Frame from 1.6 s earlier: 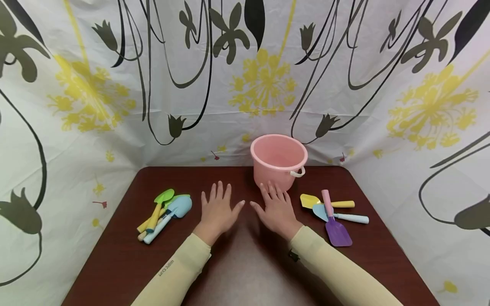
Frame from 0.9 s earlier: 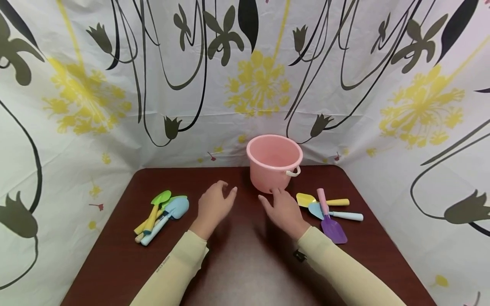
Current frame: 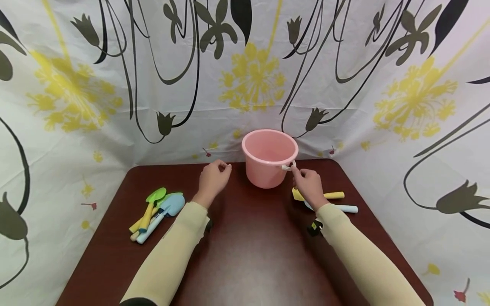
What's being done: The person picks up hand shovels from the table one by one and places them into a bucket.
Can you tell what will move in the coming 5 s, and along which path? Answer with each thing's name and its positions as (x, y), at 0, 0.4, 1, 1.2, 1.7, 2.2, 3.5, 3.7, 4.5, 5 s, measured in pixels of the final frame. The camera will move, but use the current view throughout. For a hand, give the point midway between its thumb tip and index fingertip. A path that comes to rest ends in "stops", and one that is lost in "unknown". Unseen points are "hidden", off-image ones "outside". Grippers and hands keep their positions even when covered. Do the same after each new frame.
pink plastic bucket: (269, 158) (269, 158) (269, 158) (269, 158) (269, 158) (269, 159) (267, 160) (264, 162) (249, 172) (243, 179)
left hand: (233, 167) (239, 156) (243, 150) (244, 148) (250, 147) (249, 145) (247, 144) (244, 145) (225, 156) (219, 166)
right hand: (297, 175) (305, 163) (305, 149) (306, 146) (305, 144) (299, 144) (298, 146) (296, 148) (281, 159) (276, 167)

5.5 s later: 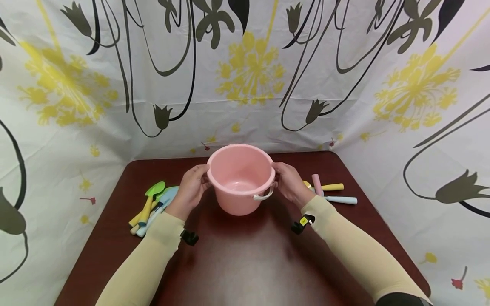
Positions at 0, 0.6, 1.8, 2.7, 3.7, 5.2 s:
left hand: (215, 166) (213, 167) (213, 167) (207, 171) (151, 194) (147, 206)

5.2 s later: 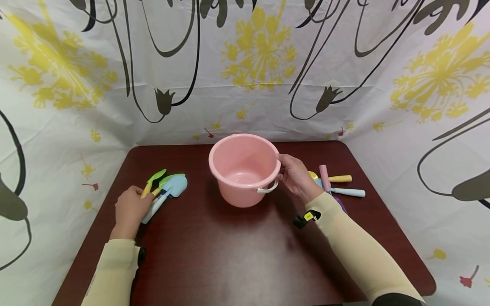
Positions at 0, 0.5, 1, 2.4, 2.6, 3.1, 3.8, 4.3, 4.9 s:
green shovel with blue-tipped yellow handle: (149, 184) (147, 183) (147, 180) (178, 148) (184, 144) (210, 143) (230, 146) (238, 148) (248, 153)
left hand: (150, 195) (146, 189) (147, 186) (174, 156) (181, 152) (204, 150) (227, 150) (235, 151) (244, 155)

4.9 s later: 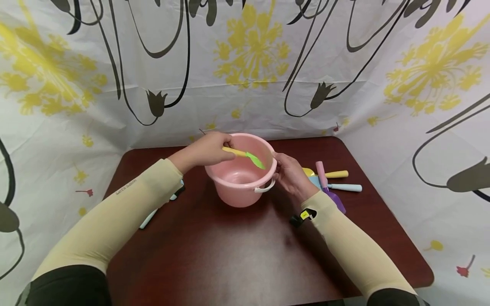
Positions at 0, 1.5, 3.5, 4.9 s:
green shovel with blue-tipped yellow handle: (242, 153) (246, 166) (240, 172) (231, 173)
left hand: (239, 154) (247, 166) (238, 167) (226, 150)

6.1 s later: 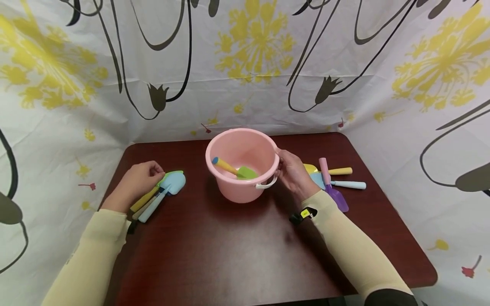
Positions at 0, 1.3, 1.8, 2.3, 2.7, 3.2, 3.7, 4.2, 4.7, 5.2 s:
light blue shovel: (164, 194) (166, 192) (165, 192) (164, 192) (162, 189) (161, 188) (157, 182) (160, 167) (181, 152) (214, 153)
left hand: (168, 176) (164, 201) (163, 201) (162, 200) (161, 196) (161, 193) (158, 186) (158, 175) (179, 159) (212, 157)

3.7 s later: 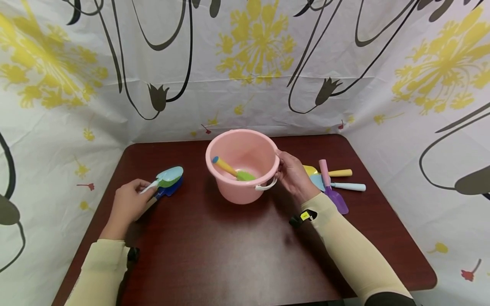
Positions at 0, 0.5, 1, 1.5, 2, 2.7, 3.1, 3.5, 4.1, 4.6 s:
light blue shovel: (157, 182) (159, 168) (181, 153) (214, 154) (233, 161) (241, 168) (243, 171) (242, 173) (245, 176) (245, 177)
left hand: (157, 187) (158, 175) (179, 160) (212, 158) (230, 163) (242, 169) (243, 172) (243, 175) stops

